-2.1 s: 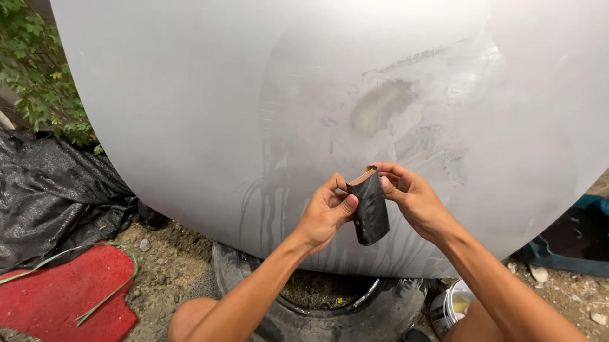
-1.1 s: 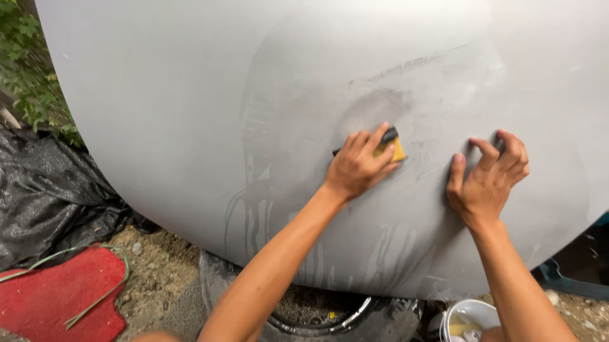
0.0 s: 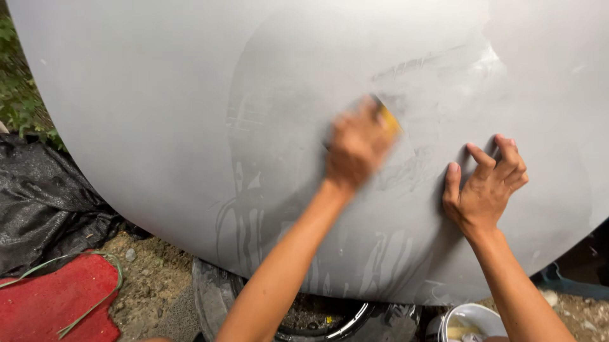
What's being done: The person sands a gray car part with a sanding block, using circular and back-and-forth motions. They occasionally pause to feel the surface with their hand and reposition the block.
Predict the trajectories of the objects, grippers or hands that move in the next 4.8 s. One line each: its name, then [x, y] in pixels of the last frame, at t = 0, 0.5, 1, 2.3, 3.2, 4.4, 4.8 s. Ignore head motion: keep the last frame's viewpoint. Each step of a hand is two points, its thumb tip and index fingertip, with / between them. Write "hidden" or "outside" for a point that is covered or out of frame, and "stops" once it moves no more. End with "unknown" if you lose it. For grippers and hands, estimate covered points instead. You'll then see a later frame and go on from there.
yellow sanding block wrapped in black sandpaper: [372, 125] [377, 168] [337, 170] [368, 201] [351, 99] [404, 134] [387, 109]
left hand: [383, 129]/[365, 110] [383, 156]/[378, 152] [351, 171]/[342, 165] [381, 201]/[378, 192] [373, 104]/[360, 93] [421, 128]/[416, 112] [409, 119]/[398, 106]
right hand: [452, 165]/[472, 148] [464, 163]/[494, 144] [466, 167]/[496, 146] [467, 167]/[505, 142] [470, 167]/[500, 147] [466, 165]/[495, 146] [464, 163]/[494, 146]

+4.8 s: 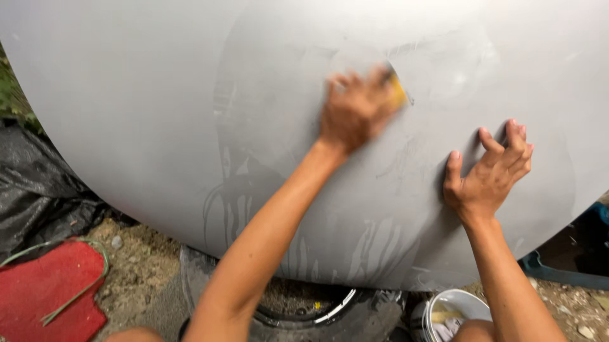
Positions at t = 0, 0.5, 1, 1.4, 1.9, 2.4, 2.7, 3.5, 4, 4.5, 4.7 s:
yellow sanding block wrapped in black sandpaper: [379, 95] [380, 92] [359, 79] [387, 105] [385, 157] [326, 76] [340, 197] [337, 180] [335, 103] [284, 78] [345, 75]
left hand: [401, 105]/[390, 92] [394, 96]/[385, 83] [386, 95]/[376, 83] [398, 102]/[388, 89] [394, 161]/[391, 147] [350, 89]/[333, 87] [352, 197]/[350, 197] [351, 192]/[344, 181] [355, 117]/[342, 105] [309, 97]/[296, 83] [365, 94]/[356, 85]

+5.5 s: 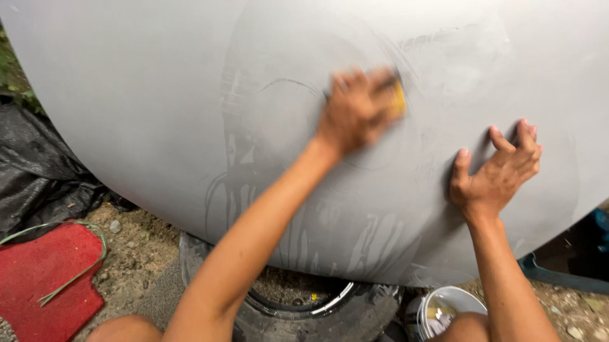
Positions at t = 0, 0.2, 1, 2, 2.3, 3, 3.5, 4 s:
yellow sanding block wrapped in black sandpaper: [376, 98] [316, 152] [336, 151] [372, 118] [387, 144] [396, 112] [364, 52] [372, 109]
left hand: [397, 120]/[392, 99] [337, 160]/[329, 151] [353, 165]/[347, 156] [387, 118]/[375, 106] [406, 136]/[397, 127] [412, 100]/[406, 91] [398, 78]/[386, 66] [388, 120]/[382, 104]

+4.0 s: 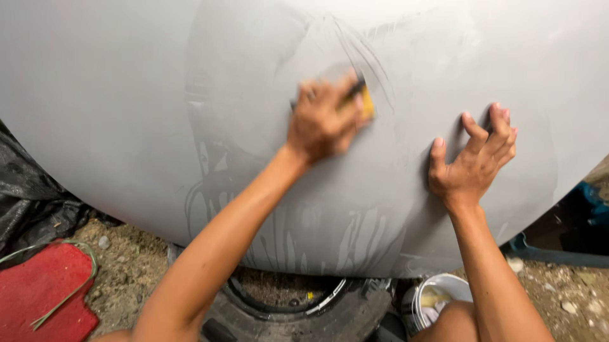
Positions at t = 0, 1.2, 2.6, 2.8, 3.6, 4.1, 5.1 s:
yellow sanding block wrapped in black sandpaper: [344, 105] [270, 181] [214, 242] [283, 259] [287, 253] [245, 261] [245, 251]
left hand: [361, 114]/[353, 99] [276, 175]/[284, 187] [237, 238]/[220, 240] [296, 258]/[281, 251] [295, 256]/[284, 249] [254, 248]/[243, 256] [239, 242]/[237, 253]

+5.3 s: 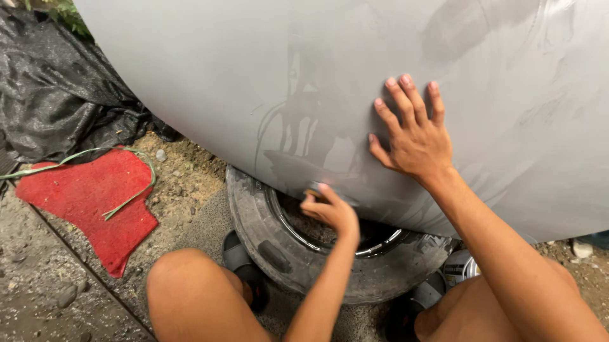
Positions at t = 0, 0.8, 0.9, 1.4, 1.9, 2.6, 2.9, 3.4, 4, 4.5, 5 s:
yellow sanding block wrapped in black sandpaper: [326, 197] [357, 208] [321, 196] [337, 205] [319, 199] [300, 186] [313, 190] [322, 199] [357, 209] [326, 202] [291, 181]
left hand: [324, 184]/[314, 194] [352, 196]/[340, 204] [315, 184]/[308, 193] [327, 193]/[321, 201] [311, 188]/[305, 195] [292, 175]/[287, 184] [318, 179]/[303, 185] [319, 187]/[306, 193] [346, 196]/[335, 204] [314, 191]/[309, 200] [288, 171]/[280, 180]

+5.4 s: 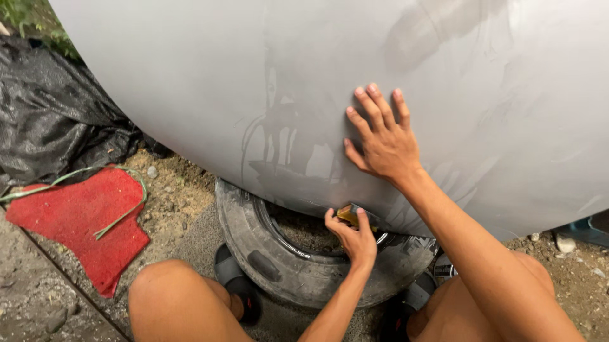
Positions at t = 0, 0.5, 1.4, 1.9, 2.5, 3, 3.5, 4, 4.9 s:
yellow sanding block wrapped in black sandpaper: [353, 217] [310, 201] [313, 178] [305, 192] [305, 204] [311, 207] [296, 197] [335, 188] [339, 149]
left hand: [359, 210]/[333, 208] [298, 193]/[299, 197] [274, 135]/[257, 105] [276, 145]/[278, 105] [284, 134]/[279, 103] [283, 136]/[279, 104] [285, 136]/[278, 103] [288, 136]/[278, 104] [291, 134]/[276, 103]
right hand: [348, 139]/[350, 109] [330, 216]/[318, 191] [320, 192]/[310, 184] [312, 205]/[301, 194] [311, 212]/[297, 204] [318, 213]/[305, 205] [303, 203]/[295, 196] [334, 211]/[327, 202] [346, 162]/[338, 152]

